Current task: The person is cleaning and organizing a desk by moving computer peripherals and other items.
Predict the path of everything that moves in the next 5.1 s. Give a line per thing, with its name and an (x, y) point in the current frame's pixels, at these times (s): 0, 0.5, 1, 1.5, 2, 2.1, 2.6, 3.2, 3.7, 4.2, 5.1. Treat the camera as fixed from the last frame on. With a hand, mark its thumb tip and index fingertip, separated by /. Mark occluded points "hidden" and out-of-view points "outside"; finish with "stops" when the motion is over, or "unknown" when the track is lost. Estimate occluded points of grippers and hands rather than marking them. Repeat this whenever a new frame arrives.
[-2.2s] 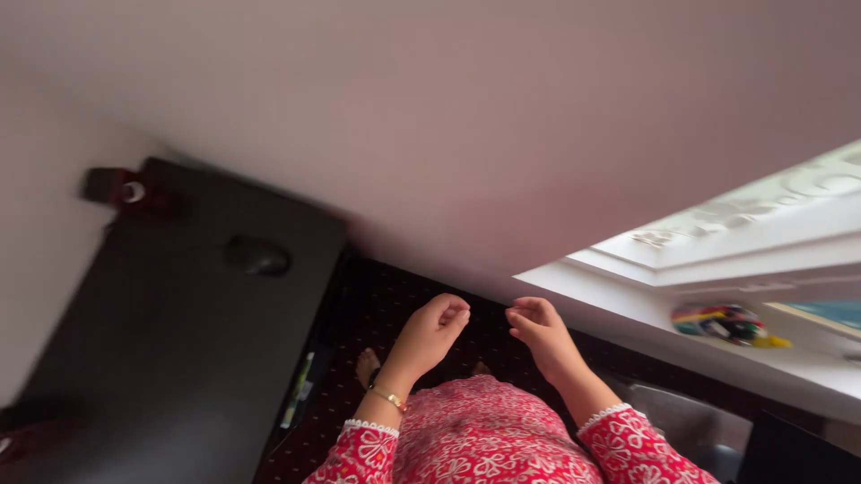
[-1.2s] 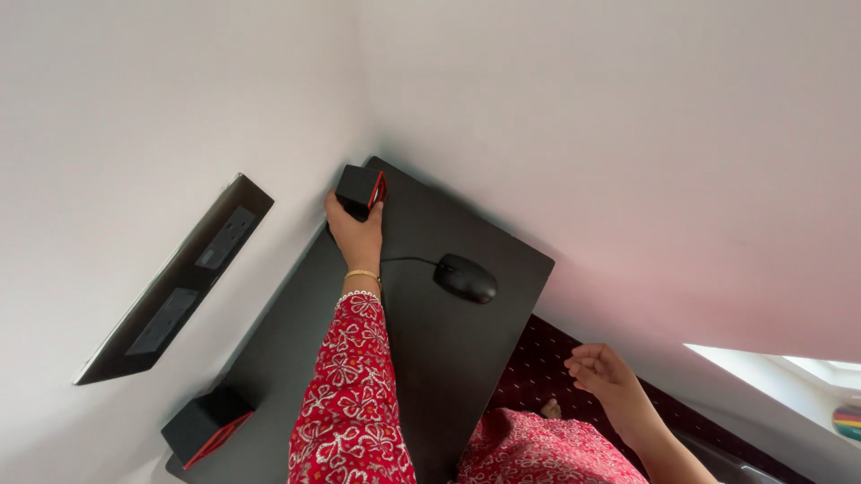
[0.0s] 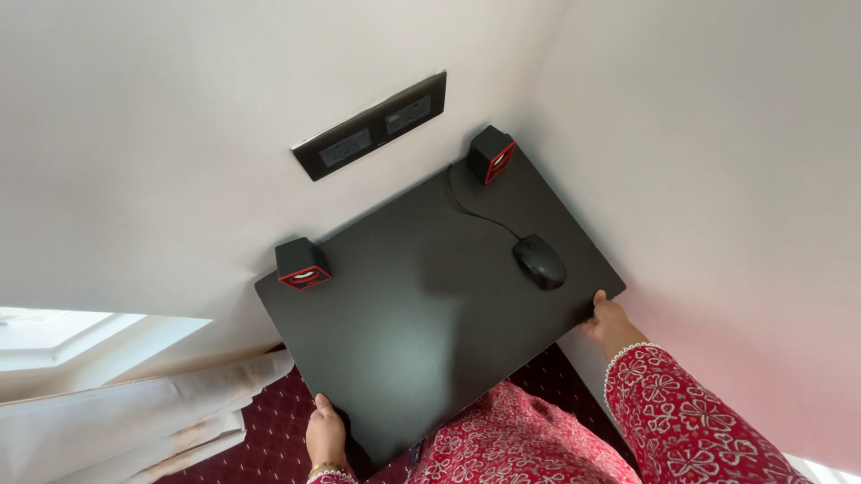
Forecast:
small black and red speaker: (491, 155) (491, 155) (491, 155) (491, 155) (491, 155) (491, 155) (479, 175) (540, 299) (499, 314) (514, 320) (512, 344)
small black and red speaker: (303, 263) (303, 263) (303, 263) (303, 263) (303, 263) (276, 347) (297, 344) (431, 350) (473, 385) (527, 390) (535, 407)
black computer desk: (433, 302) (449, 313) (464, 320) (476, 315) (458, 365) stops
left hand: (318, 396)/(330, 410) (330, 400)/(343, 423) (342, 405)/(352, 428) (349, 379)/(335, 399) (325, 326)/(252, 341) (316, 331)/(246, 347) (333, 333)/(280, 338) (472, 364)/(401, 332) (490, 401)/(450, 355) (411, 257)/(453, 259) (442, 231)/(447, 234)
right hand: (599, 291)/(597, 308) (611, 305)/(609, 321) (625, 322)/(621, 337) (634, 305)/(627, 318) (527, 232)/(549, 205) (497, 212)/(528, 176) (474, 191)/(505, 161) (580, 277)/(547, 274) (536, 290)/(482, 311) (555, 302)/(515, 331) (545, 321)/(541, 330)

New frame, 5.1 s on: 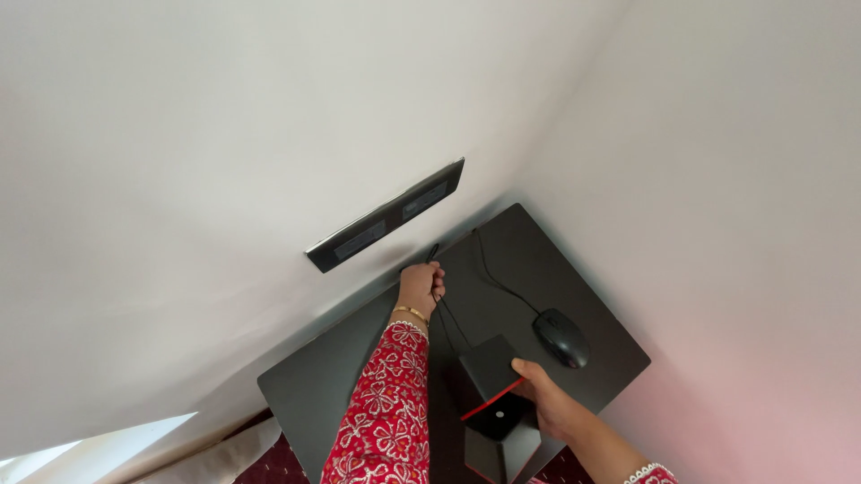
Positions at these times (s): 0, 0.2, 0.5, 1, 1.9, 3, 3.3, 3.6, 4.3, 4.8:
small black and red speaker: (487, 378) (494, 370) (509, 374) (650, 413) (675, 466) outside outside outside outside outside
small black and red speaker: (502, 445) (503, 437) (510, 445) outside outside outside outside outside outside outside
left hand: (436, 262)/(440, 266) (428, 234)/(443, 239) (438, 241)/(451, 235) (443, 245)/(451, 251) (458, 237)/(452, 259) (547, 222)/(541, 251) (670, 264)/(637, 290) outside outside outside
right hand: (522, 359)/(515, 373) (527, 349)/(519, 366) (538, 357)/(518, 369) (690, 397)/(655, 403) (695, 454)/(684, 457) outside outside outside outside outside

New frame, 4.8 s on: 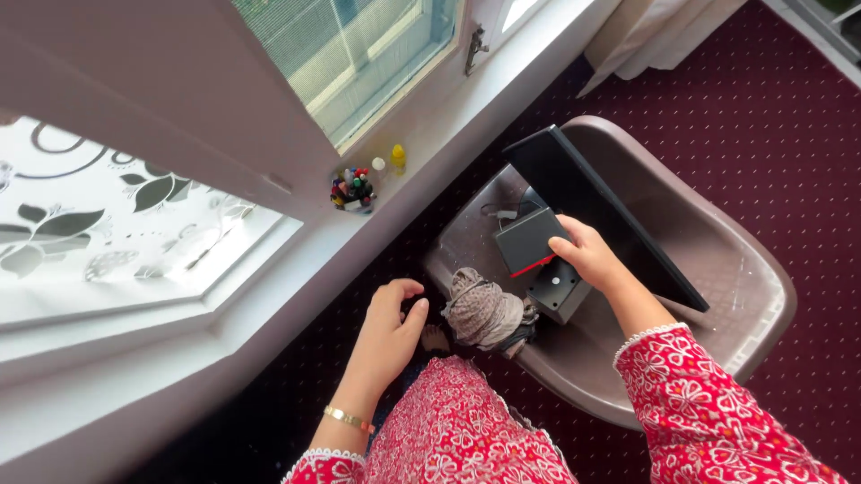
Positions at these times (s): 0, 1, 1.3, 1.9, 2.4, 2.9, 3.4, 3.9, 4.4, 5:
small black and red speaker: (531, 242) (492, 198) (496, 201) (496, 206) (496, 206) (496, 206) (496, 206) hidden hidden hidden
small black and red speaker: (557, 288) (491, 233) (493, 233) (493, 233) (493, 233) (493, 233) (493, 233) hidden hidden hidden
left hand: (426, 303)/(419, 288) (415, 321)/(418, 320) (409, 312)/(414, 312) (400, 295)/(406, 296) (381, 291)/(391, 295) (406, 337)/(385, 310) (361, 392)/(333, 394) outside outside outside
right hand: (548, 242)/(537, 225) (503, 209)/(499, 216) (513, 213)/(518, 214) (517, 215)/(532, 215) (490, 243)/(482, 247) (404, 288)/(374, 315) (351, 341)/(342, 368) (252, 466)/(252, 474) outside outside

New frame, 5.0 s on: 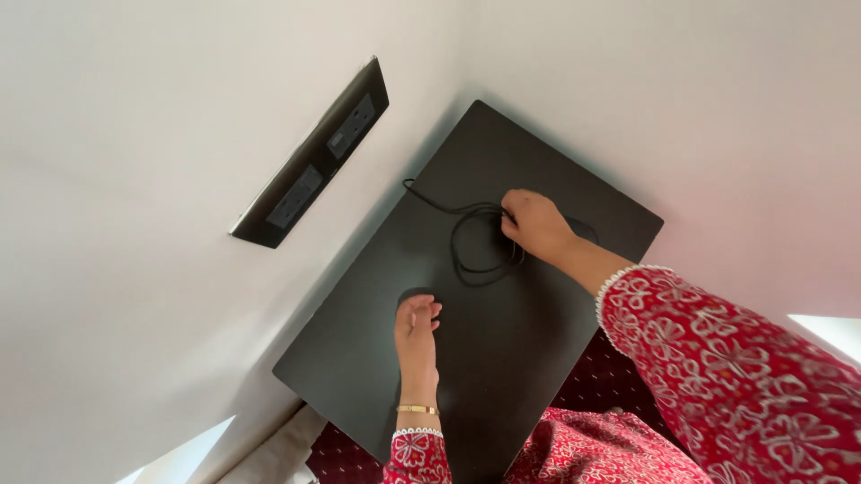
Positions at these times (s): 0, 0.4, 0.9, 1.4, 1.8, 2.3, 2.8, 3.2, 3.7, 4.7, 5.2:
black wired mouse: (568, 234) (570, 264) (559, 273) (538, 278) (554, 317) (529, 271) (526, 297) (543, 316) (565, 284) (686, 362) outside
left hand: (424, 302)/(434, 298) (426, 207)/(448, 207) (541, 290)/(542, 290) (507, 283)/(513, 283) (401, 228)/(413, 222) (487, 292)/(497, 289) (424, 256)/(419, 244) (420, 239)/(423, 223) (556, 281)/(552, 278) (725, 361)/(716, 360) outside
right hand: (507, 218)/(510, 212) (544, 278)/(541, 267) (545, 271)/(544, 217) (554, 276)/(530, 269) (557, 326)/(528, 332) (549, 267)/(527, 243) (535, 302)/(520, 302) (527, 317)/(528, 307) (555, 278)/(573, 235) (692, 353)/(715, 319) outside

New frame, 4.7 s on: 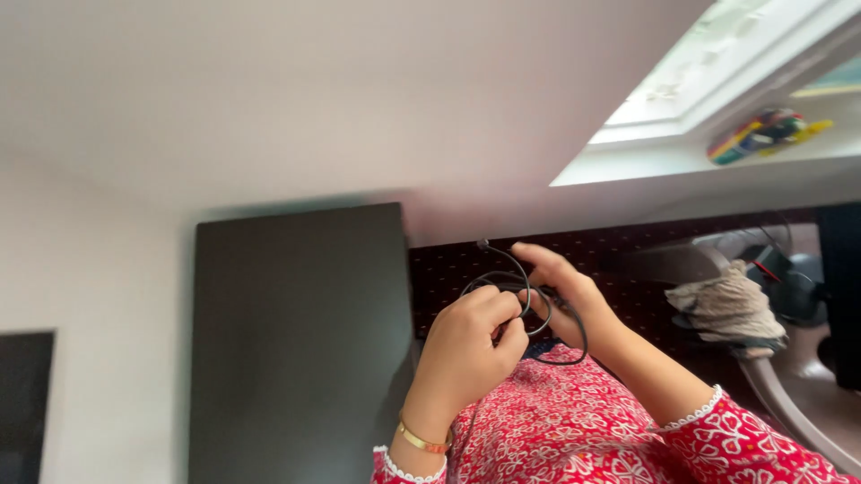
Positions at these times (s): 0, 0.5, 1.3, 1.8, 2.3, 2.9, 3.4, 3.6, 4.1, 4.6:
black wired mouse: (527, 302) (751, 313) (753, 329) (751, 303) (740, 302) (755, 307) stops
left hand: (518, 321)/(513, 323) (740, 275)/(758, 238) (711, 257)/(709, 260) (691, 253)/(694, 257) (692, 246)/(694, 253) (694, 244)/(698, 250) (688, 247)/(689, 252) (684, 252)/(679, 255) (530, 286)/(523, 284) (338, 376)/(341, 385)
right hand: (530, 288)/(532, 244) (765, 304)/(757, 301) (755, 316)/(751, 315) (753, 290)/(751, 290) (748, 284)/(765, 279) (773, 301)/(771, 300) (765, 279)/(764, 274) (692, 258)/(694, 249) (502, 284)/(492, 254) (391, 302)/(390, 297)

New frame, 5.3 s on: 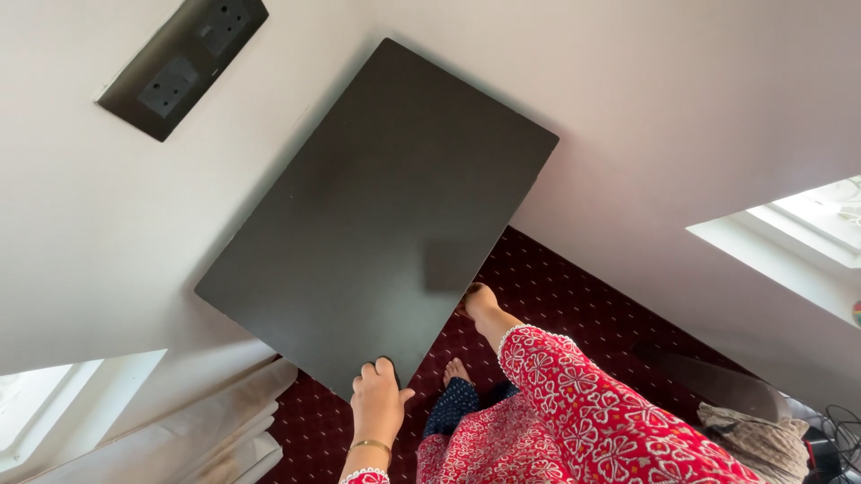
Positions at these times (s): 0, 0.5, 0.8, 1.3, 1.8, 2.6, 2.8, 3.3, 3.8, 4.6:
sliding tray with black keyboard: hidden (485, 296) (483, 303) (479, 312) (466, 312) stops
small blue bottle with pale cap: hidden (590, 233) (590, 233) (590, 233) (600, 239) (832, 400) outside outside outside outside
left hand: (411, 393)/(385, 372) (404, 390)/(376, 371) (390, 387)/(364, 368) (378, 381)/(347, 370) (355, 399)/(322, 393) (420, 354)/(397, 353) (495, 364)/(475, 359) (579, 382)/(566, 380) (591, 378)/(577, 378) (592, 381)/(579, 384)
right hand: (459, 289)/(458, 286) (504, 320)/(500, 322) (510, 331)/(506, 332) (537, 337)/(538, 339) (545, 247)/(558, 222) (683, 380)/(692, 378) (747, 447)/(751, 446) outside outside outside

